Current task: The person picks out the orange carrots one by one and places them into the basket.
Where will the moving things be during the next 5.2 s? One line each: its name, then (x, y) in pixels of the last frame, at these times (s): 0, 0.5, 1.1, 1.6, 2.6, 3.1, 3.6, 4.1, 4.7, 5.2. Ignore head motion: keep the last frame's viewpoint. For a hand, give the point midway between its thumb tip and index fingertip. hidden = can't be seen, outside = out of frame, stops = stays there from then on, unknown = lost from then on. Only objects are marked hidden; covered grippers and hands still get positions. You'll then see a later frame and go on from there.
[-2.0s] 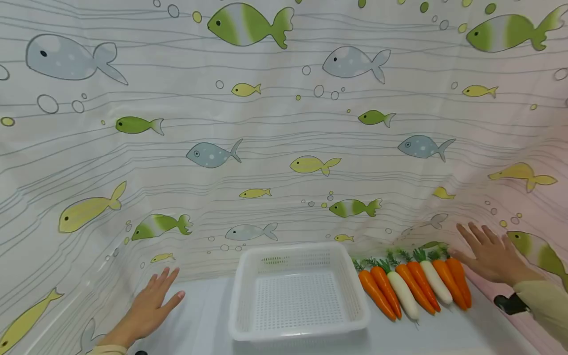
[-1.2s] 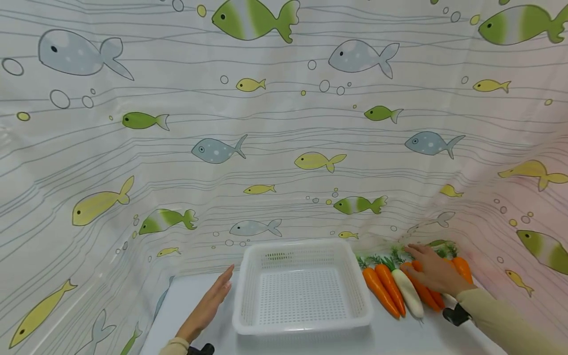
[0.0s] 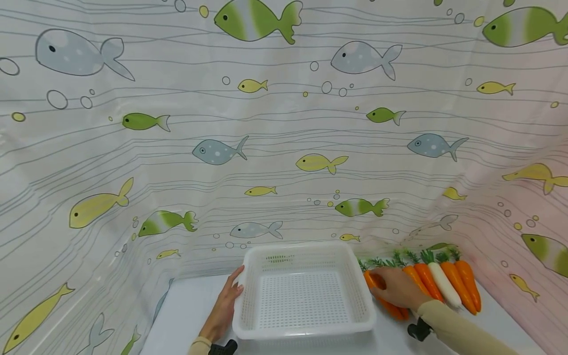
orange toy carrot: (381, 296) (380, 298) (377, 296) (376, 298) (376, 299) (376, 299) (373, 284) (373, 274) (366, 266) (349, 262)
right hand: (365, 285) (360, 282) (359, 281) (359, 282) (363, 283) (361, 282) (364, 269) (365, 261) (359, 252) (343, 247)

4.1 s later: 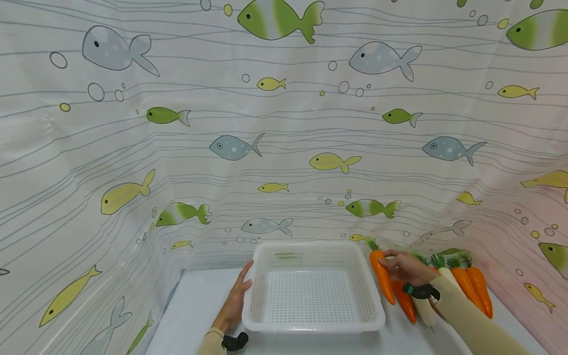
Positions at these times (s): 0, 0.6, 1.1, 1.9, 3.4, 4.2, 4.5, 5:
orange toy carrot: (382, 275) (376, 266) (358, 262) (333, 268) (295, 280) (279, 289) (275, 289) (272, 295)
right hand: (374, 262) (369, 252) (353, 247) (329, 253) (292, 267) (275, 274) (272, 275) (266, 282)

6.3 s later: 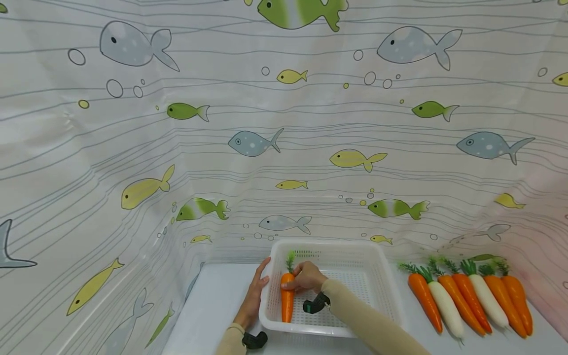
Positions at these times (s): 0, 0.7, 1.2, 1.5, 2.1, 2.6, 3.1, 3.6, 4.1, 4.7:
right hand: (283, 284) (282, 286) (283, 286) (283, 286) (285, 283) (293, 283) (317, 269) (351, 254) (403, 266) (406, 276)

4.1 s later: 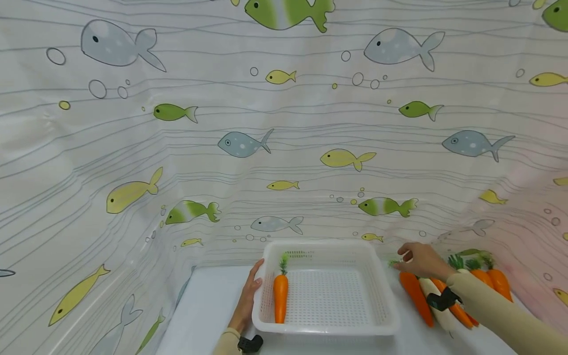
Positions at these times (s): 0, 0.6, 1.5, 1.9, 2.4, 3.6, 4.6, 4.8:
orange toy carrot: (416, 296) (416, 296) (414, 296) (413, 295) (410, 295) (406, 295) (400, 291) (397, 288)
right hand: (393, 263) (397, 273) (395, 275) (404, 279) (398, 282) (395, 283) (396, 273) (395, 271)

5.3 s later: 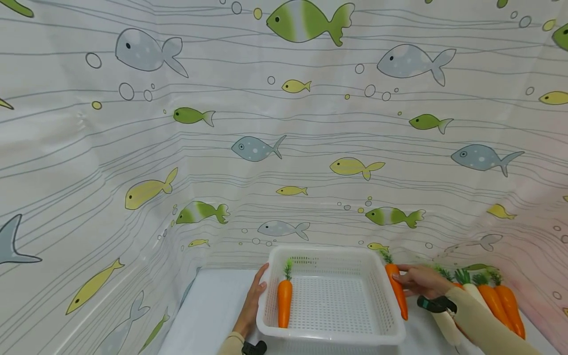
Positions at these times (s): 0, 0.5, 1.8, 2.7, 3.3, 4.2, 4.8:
orange toy carrot: (397, 289) (397, 279) (358, 269) (330, 281) (320, 290) (306, 299) (302, 301)
right hand: (392, 274) (395, 266) (352, 255) (324, 269) (313, 277) (301, 288) (299, 290)

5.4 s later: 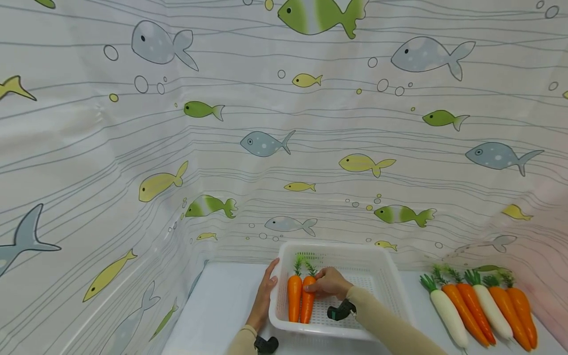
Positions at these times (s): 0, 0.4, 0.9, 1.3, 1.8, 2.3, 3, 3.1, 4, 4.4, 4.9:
right hand: (306, 288) (306, 288) (306, 288) (306, 289) (306, 288) (313, 288) (356, 273) (367, 274) (448, 285) (450, 294) (452, 296)

